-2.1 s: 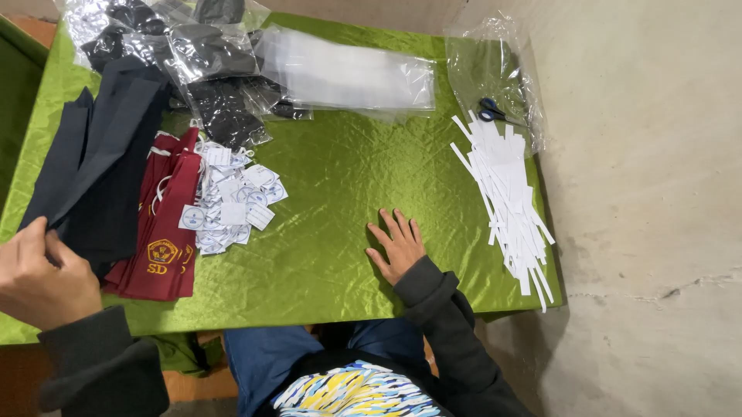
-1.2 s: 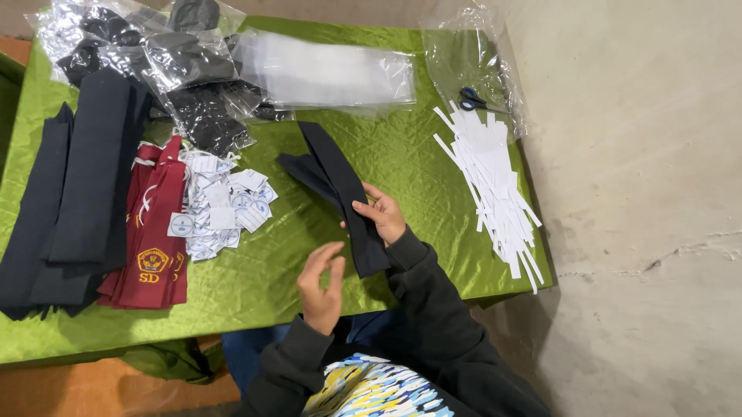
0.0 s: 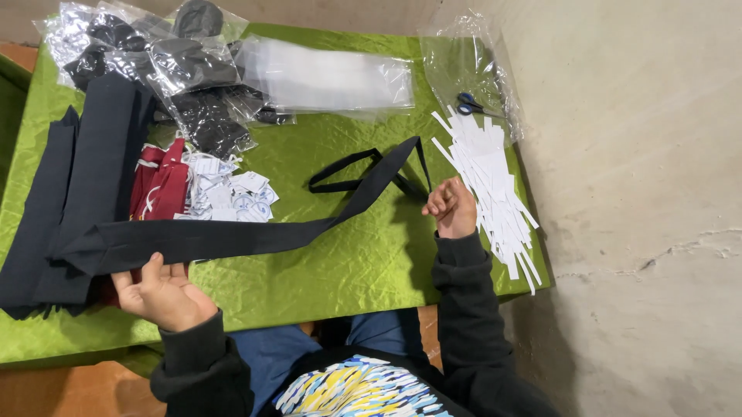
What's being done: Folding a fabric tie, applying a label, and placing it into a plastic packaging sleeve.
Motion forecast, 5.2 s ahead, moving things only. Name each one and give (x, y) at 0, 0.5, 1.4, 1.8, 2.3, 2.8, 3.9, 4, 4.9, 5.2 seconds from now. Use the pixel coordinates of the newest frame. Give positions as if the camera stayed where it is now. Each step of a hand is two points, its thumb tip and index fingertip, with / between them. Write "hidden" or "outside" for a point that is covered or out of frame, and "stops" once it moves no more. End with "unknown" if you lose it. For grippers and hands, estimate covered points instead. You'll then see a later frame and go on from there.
black fabric necktie: (296, 235) (281, 239) (353, 184) (335, 174) (329, 170) (311, 149) (321, 202) (314, 196) (290, 189) (301, 175)
left hand: (162, 258)/(125, 240) (139, 274)/(93, 263) (295, 266)/(285, 244) (370, 209)/(368, 186) (361, 164)/(371, 142) (234, 98)/(282, 80) (304, 190)/(271, 156) (277, 184)/(248, 155) (311, 185)/(310, 166) (375, 204)/(382, 183)
right hand: (453, 177)/(444, 192) (409, 193)/(420, 169) (410, 189)/(404, 179) (391, 191)/(390, 177) (374, 210)/(386, 183) (439, 212)/(446, 209) (402, 252)/(397, 230) (415, 240)/(412, 231) (423, 242)/(419, 241) (375, 239)/(375, 227)

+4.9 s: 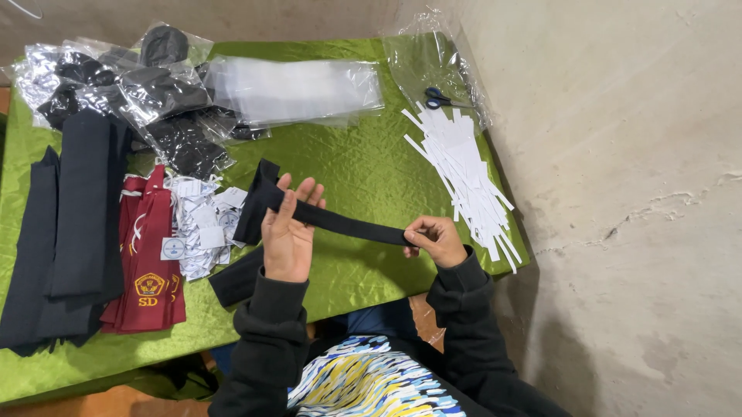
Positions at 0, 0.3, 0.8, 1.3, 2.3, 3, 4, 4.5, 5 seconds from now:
black fabric necktie: (272, 199) (281, 185) (284, 191) (267, 192) (325, 197) (289, 184) (352, 214) (320, 217) (262, 207)
left hand: (291, 194)/(288, 176) (352, 204)/(357, 183) (365, 209)/(350, 186) (300, 191)/(289, 171) (335, 194)/(340, 182) (316, 194)/(319, 169) (357, 220)/(340, 216) (254, 225)/(247, 254) (251, 227)/(237, 179)
right hand: (404, 234)/(401, 234) (359, 236)/(358, 225) (369, 224)/(362, 213) (404, 207)/(409, 204) (355, 248)/(356, 247) (357, 290)/(388, 283) (371, 185)/(372, 171) (452, 148)/(435, 163) (430, 162)/(460, 138)

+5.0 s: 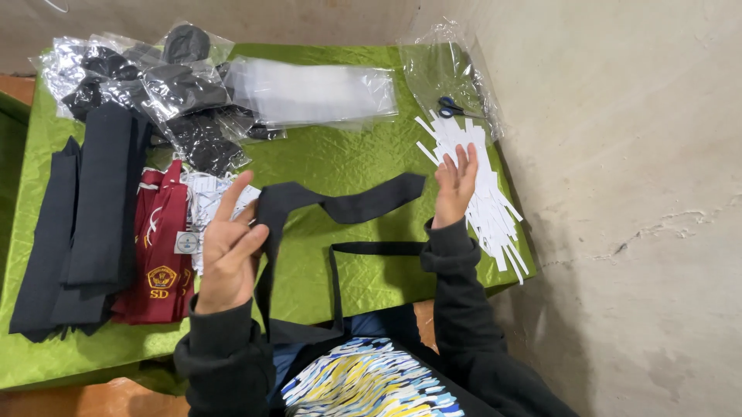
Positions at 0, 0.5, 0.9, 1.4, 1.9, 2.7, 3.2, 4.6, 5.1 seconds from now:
black fabric necktie: (278, 206) (356, 225) (368, 222) (372, 216) (380, 213) (322, 225) (312, 224) (310, 234) (316, 234)
left hand: (267, 224)/(255, 178) (329, 206)/(326, 174) (366, 245)/(342, 192) (369, 243)/(338, 191) (381, 248)/(379, 238) (237, 306)/(234, 278) (251, 278)/(266, 264) (305, 246)/(298, 250) (321, 244)/(314, 252)
right hand: (441, 169)/(472, 148) (343, 258)/(338, 256) (394, 213)/(381, 210) (394, 196)/(383, 198) (383, 174)/(359, 198) (419, 128)/(402, 125) (339, 220)/(323, 193) (387, 176)/(384, 176) (392, 150)/(391, 153)

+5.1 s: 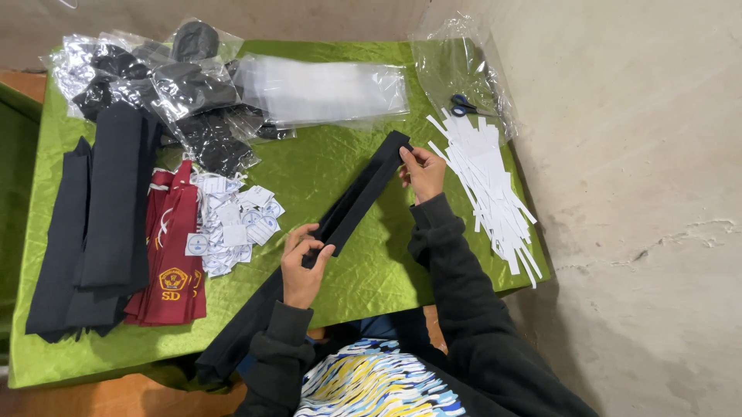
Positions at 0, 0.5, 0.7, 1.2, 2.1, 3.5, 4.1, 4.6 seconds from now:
left hand: (330, 246)/(323, 254) (314, 241)/(307, 227) (319, 244)/(312, 228) (317, 243)/(309, 226) (321, 251)/(323, 238) (328, 241)/(318, 225) (317, 239)/(313, 222) (338, 259)/(333, 232)
right hand: (403, 149)/(402, 153) (394, 158)/(396, 149) (394, 155)/(399, 142) (396, 153)/(395, 146) (373, 158)/(382, 137) (391, 156)/(392, 150) (412, 157)/(403, 149) (324, 259)/(310, 232)

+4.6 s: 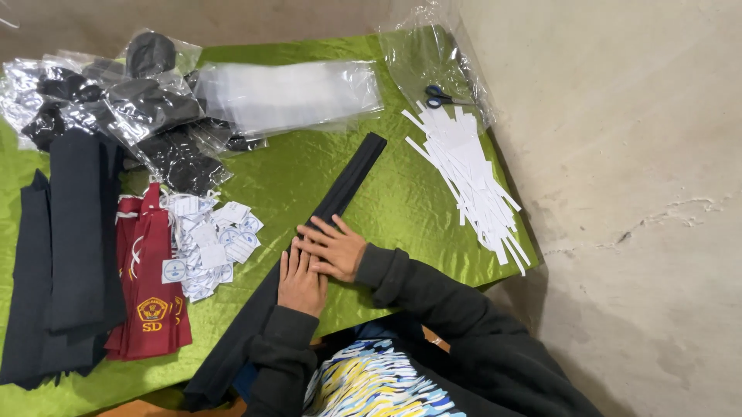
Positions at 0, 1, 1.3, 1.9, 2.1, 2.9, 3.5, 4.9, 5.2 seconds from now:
black fabric necktie: (297, 246) (296, 253) (296, 254) (301, 250) (321, 238) (385, 164) (353, 216) stops
left hand: (326, 267)/(317, 241) (317, 267)/(313, 258) (319, 267)/(312, 254) (318, 264)/(313, 255) (323, 267)/(315, 253) (324, 271)/(316, 260) (285, 271)/(277, 251) (342, 280)/(332, 258) (337, 276)/(329, 256)
right hand: (311, 270)/(294, 243) (362, 158)/(378, 133) (362, 157)/(388, 129) (370, 145)/(376, 141) (393, 124)/(400, 119) (460, 46)/(465, 31) (325, 268)/(310, 260) (391, 172)/(375, 152) (389, 171)/(385, 156)

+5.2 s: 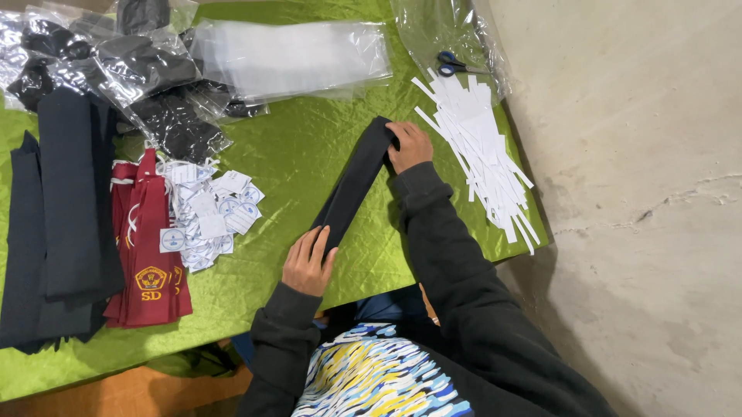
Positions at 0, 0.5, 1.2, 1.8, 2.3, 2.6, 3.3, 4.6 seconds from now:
black fabric necktie: (354, 185) (356, 183) (355, 182) (353, 183) (354, 178) (357, 201) (335, 221) (326, 224)
left hand: (335, 249)/(327, 228) (330, 245)/(326, 229) (330, 245)/(326, 229) (346, 252)/(335, 231) (317, 237)/(326, 221) (321, 222)/(308, 198) (328, 281)/(298, 248) (353, 297)/(338, 274)
right hand: (392, 142)/(388, 125) (403, 137)/(399, 124) (404, 138)/(388, 125) (373, 142)/(382, 118) (398, 146)/(382, 114) (340, 228)/(332, 215) (340, 165)/(347, 139) (308, 216)/(295, 181)

